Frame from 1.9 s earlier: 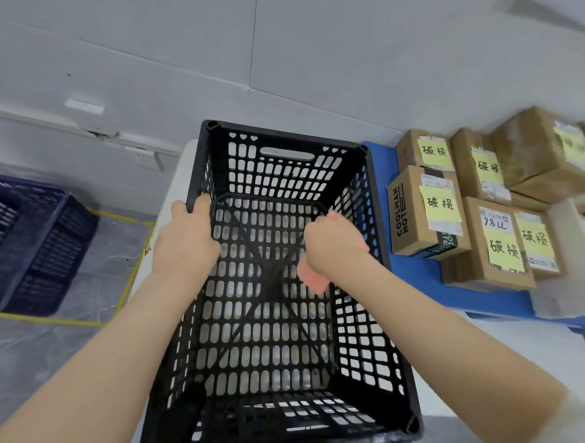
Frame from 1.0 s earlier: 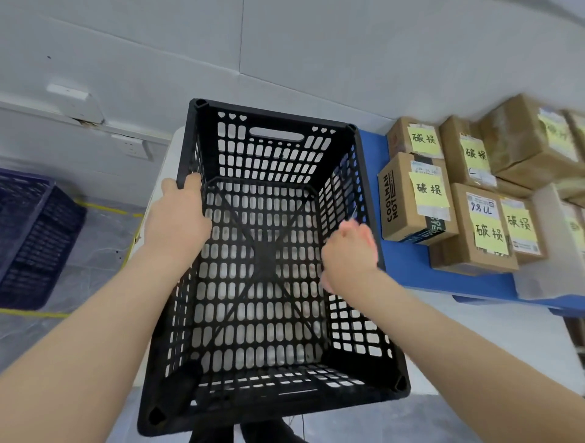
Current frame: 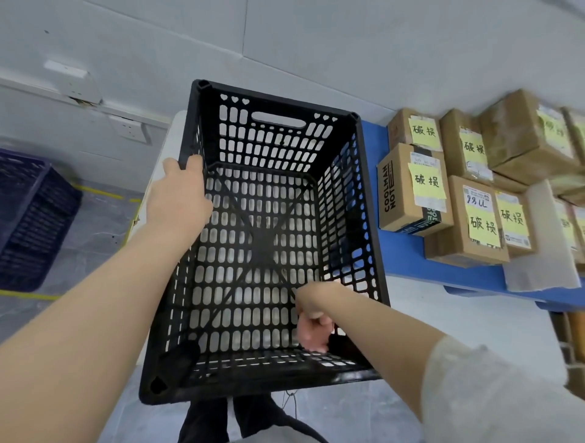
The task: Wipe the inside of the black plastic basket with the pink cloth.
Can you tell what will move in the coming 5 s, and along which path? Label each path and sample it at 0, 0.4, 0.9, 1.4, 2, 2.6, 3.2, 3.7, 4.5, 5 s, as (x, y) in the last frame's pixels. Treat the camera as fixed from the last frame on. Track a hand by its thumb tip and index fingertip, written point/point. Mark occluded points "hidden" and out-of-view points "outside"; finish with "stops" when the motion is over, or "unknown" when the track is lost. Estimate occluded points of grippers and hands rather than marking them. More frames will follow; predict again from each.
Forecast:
pink cloth: (314, 332) (356, 349) (315, 336) (317, 340) (330, 141) (306, 202) (305, 246) (341, 199) (324, 293) (353, 255)
right hand: (319, 321)/(318, 314) (346, 325)/(345, 326) (319, 317)/(317, 324) (299, 341)/(309, 345) (324, 153)/(324, 151) (307, 190)/(303, 184) (306, 240)/(307, 235) (325, 224)/(333, 223) (328, 300)/(327, 286) (338, 250)/(340, 254)

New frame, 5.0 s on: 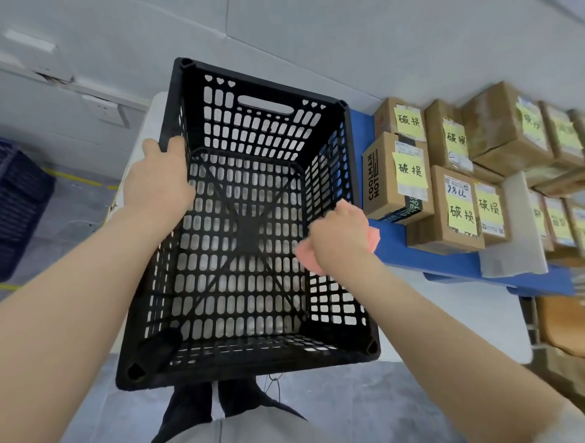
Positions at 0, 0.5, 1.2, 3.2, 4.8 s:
pink cloth: (336, 242) (300, 308) (294, 307) (308, 290) (242, 299)
left hand: (176, 179)/(174, 143) (173, 179)/(174, 143) (175, 180)/(173, 144) (163, 237)/(153, 161) (162, 241)/(165, 164)
right hand: (321, 237)/(324, 241) (283, 304)/(276, 314) (292, 297)/(304, 294) (297, 299)/(306, 303) (208, 301)/(215, 305)

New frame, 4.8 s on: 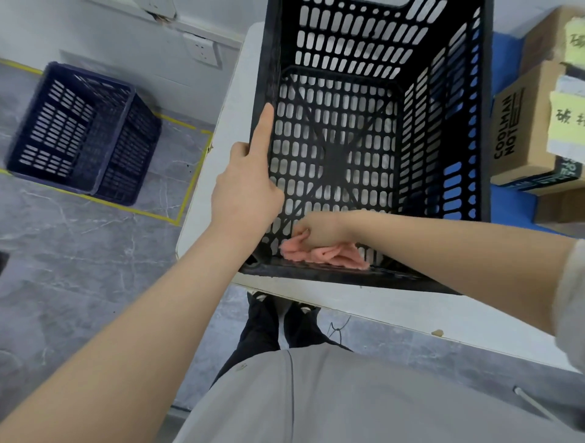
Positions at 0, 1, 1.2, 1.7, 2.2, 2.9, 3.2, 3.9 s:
pink cloth: (324, 253) (312, 253) (311, 256) (317, 253) (348, 258) (393, 263) stops
left hand: (258, 184)/(266, 101) (257, 181)/(274, 115) stops
right hand: (292, 249)/(298, 253) (272, 241)/(281, 249) (267, 255)/(266, 258) (280, 210)/(285, 207) (320, 247)/(319, 257) (351, 255)/(356, 273) unknown

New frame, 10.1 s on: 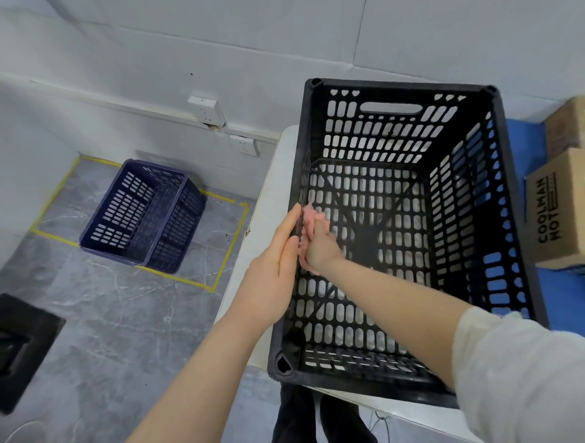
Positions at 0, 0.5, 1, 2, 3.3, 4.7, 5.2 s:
pink cloth: (312, 235) (315, 172) (309, 277) (307, 287) (305, 299) hidden hidden
left hand: (294, 238)/(302, 206) (294, 236)/(300, 203) (293, 236)/(299, 202) (291, 233)/(289, 196) stops
right hand: (303, 244)/(300, 217) (306, 157)/(322, 127) (297, 269)/(297, 261) (301, 278)/(308, 270) (290, 276)/(296, 290) unknown

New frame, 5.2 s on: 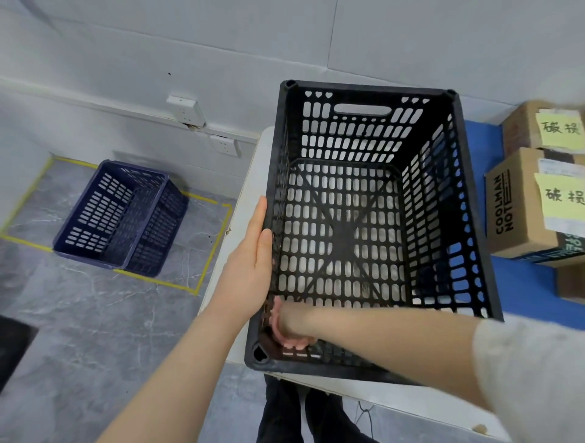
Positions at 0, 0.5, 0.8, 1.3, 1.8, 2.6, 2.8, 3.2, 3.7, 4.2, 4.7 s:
pink cloth: hidden (294, 324) (338, 212) (351, 163) (339, 159) (365, 180) (353, 132) (316, 170) (312, 232) (320, 312) (328, 174)
left hand: (266, 229)/(264, 194) (266, 229)/(263, 194) (266, 230)/(264, 196) (355, 162)/(333, 150) (346, 170)/(336, 146) (287, 180)/(278, 131) (276, 187)/(274, 128) (275, 191)/(271, 128) (277, 190)/(276, 130) stops

